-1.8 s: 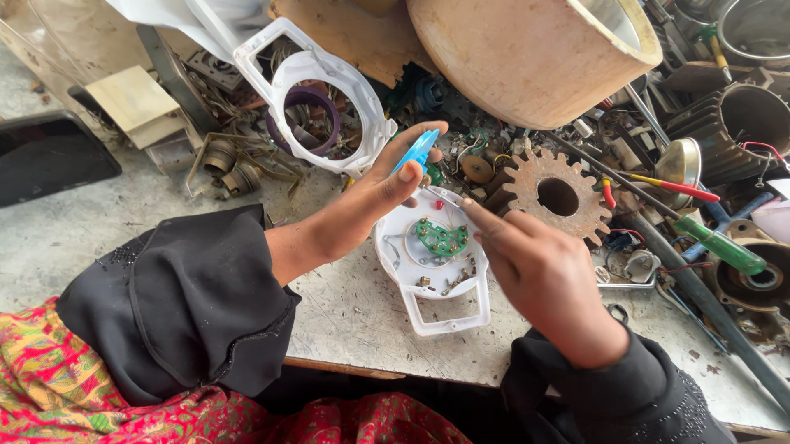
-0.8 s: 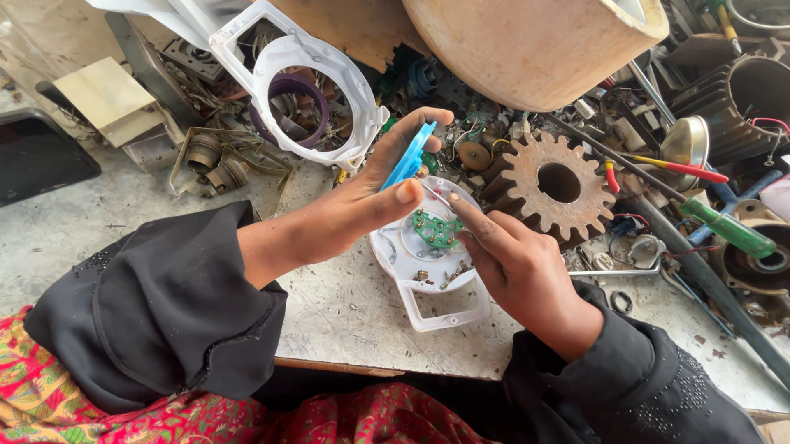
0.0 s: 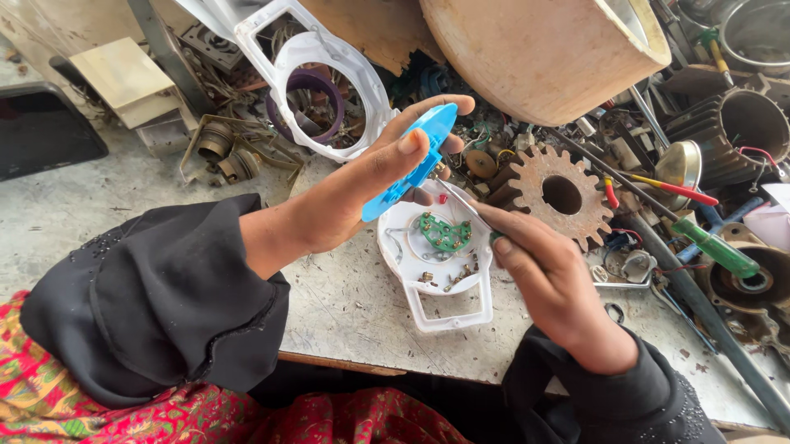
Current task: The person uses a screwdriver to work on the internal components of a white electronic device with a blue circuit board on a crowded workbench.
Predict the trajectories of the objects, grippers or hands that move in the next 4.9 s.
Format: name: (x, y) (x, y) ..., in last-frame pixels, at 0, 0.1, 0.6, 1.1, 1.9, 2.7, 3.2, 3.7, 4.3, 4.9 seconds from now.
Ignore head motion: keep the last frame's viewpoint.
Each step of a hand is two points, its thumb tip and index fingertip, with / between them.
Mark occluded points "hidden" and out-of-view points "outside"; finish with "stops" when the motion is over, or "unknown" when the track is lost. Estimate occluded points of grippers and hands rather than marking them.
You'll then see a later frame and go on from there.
round blue plastic disc: (413, 162) (413, 164) (409, 167) (404, 160) (422, 152) (422, 170) (397, 165) (401, 162) (398, 153) (407, 164)
left hand: (411, 140)/(463, 108) (412, 142)/(463, 109) (401, 138)/(456, 108) (394, 128)/(453, 101) (416, 182)/(460, 117) (432, 208)/(460, 129) (388, 128)/(450, 115) (378, 93)/(454, 111) (350, 65)/(463, 101) (386, 117)/(460, 115)
right hand: (496, 244)/(478, 207) (496, 243)/(473, 214) (510, 247)/(482, 223) (508, 245)/(485, 219) (507, 240)/(481, 221) (476, 247)/(466, 212) (480, 253)/(482, 211) (499, 272)/(495, 233) (503, 273)/(498, 224) (488, 272)/(476, 220)

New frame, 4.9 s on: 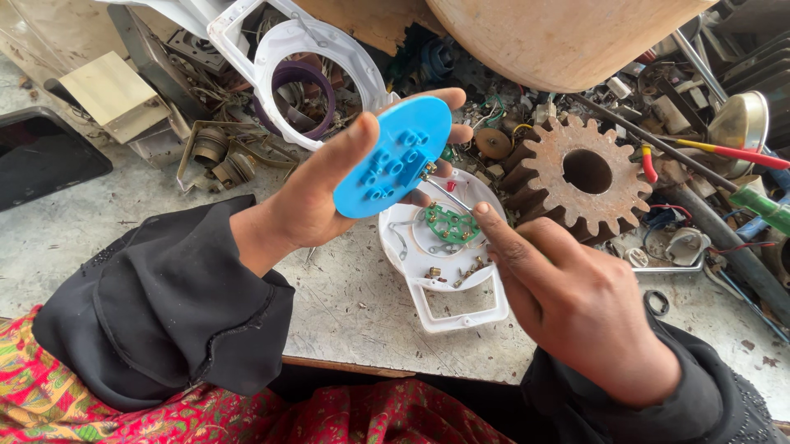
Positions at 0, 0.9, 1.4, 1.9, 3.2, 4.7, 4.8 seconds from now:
round blue plastic disc: (394, 157) (418, 159) (416, 162) (412, 141) stops
left hand: (356, 110)/(454, 96) (418, 199)/(459, 120) (419, 205)/(459, 121) (412, 181)/(453, 100) (406, 174)/(447, 99) (410, 180)/(449, 100) (411, 172)/(446, 97)
right hand: (497, 263)/(478, 210) (483, 256)/(468, 203) (488, 249)/(466, 219) (477, 243)/(476, 209) (494, 228)/(485, 212) (481, 230)/(486, 212) (475, 236)/(498, 209)

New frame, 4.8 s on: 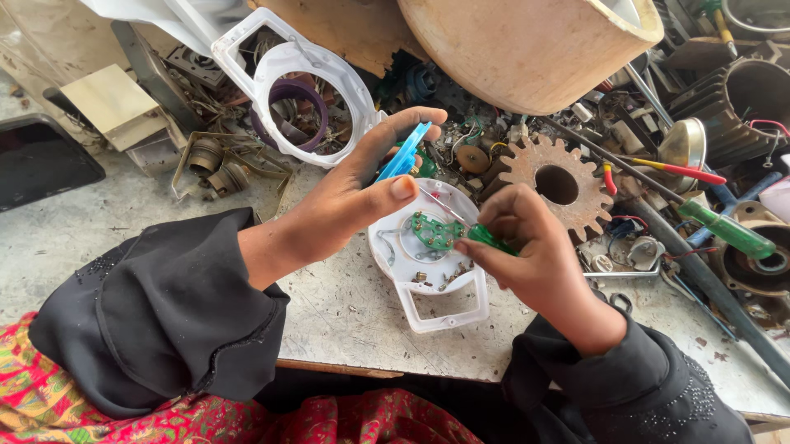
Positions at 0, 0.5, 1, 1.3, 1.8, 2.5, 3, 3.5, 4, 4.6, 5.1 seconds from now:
round blue plastic disc: (404, 154) (397, 152) (391, 156) (392, 167) (391, 151) (394, 147) (396, 160) (387, 151) (392, 155) (392, 157) (382, 161)
left hand: (405, 184)/(434, 117) (401, 181)/(429, 117) (396, 184)/(421, 122) (398, 200)/(425, 126) (398, 179)/(422, 118) (399, 173)/(428, 118) (400, 184)/(427, 122) (390, 173)/(424, 114) (396, 184)/(423, 120) (392, 181)/(435, 114) (380, 162)/(418, 104)
right hand: (461, 246)/(482, 221) (474, 230)/(463, 219) (464, 240)/(479, 231) (475, 233)/(472, 250) (461, 238)/(480, 221) (461, 239)/(460, 222) (470, 238)/(472, 229) (458, 247)/(480, 220) (466, 245)/(474, 231) (479, 245)/(469, 238) (480, 234)/(503, 220)

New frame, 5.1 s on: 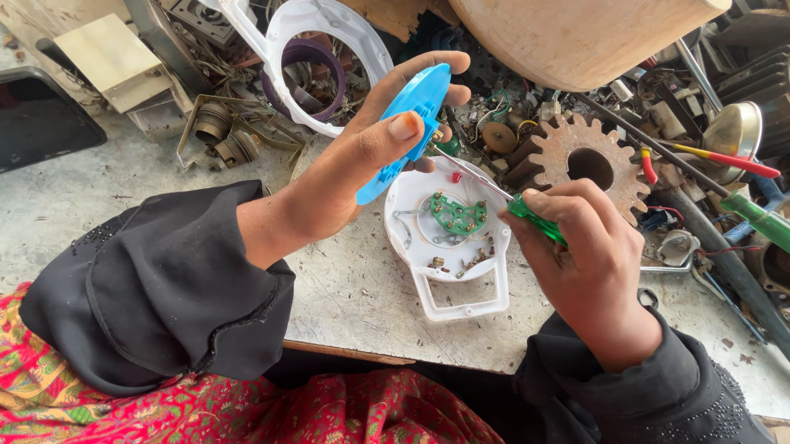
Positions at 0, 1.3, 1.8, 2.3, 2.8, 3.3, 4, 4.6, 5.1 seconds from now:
round blue plastic disc: (407, 128) (420, 115) (418, 138) (415, 112) (423, 121) (422, 115) (419, 112) (411, 117) (423, 128)
small green-handled screwdriver: (511, 201) (499, 207) (488, 217) (497, 196) (494, 214) (496, 200) (499, 197) (504, 200) (503, 220)
left hand: (408, 128)/(451, 64) (430, 145)/(459, 82) (435, 182)/(466, 96) (428, 146)/(448, 76) (430, 156)/(467, 79) (430, 145)/(456, 74) (427, 144)/(454, 78) (437, 178)/(455, 83) (440, 174)/(461, 94)
right hand: (506, 215)/(535, 202) (496, 220)/(507, 214) (498, 220)/(505, 219) (489, 209)/(509, 189) (505, 210)/(490, 213) (500, 208)/(496, 193) (496, 208)/(503, 201) (510, 203)/(510, 207) (488, 238)/(513, 224)

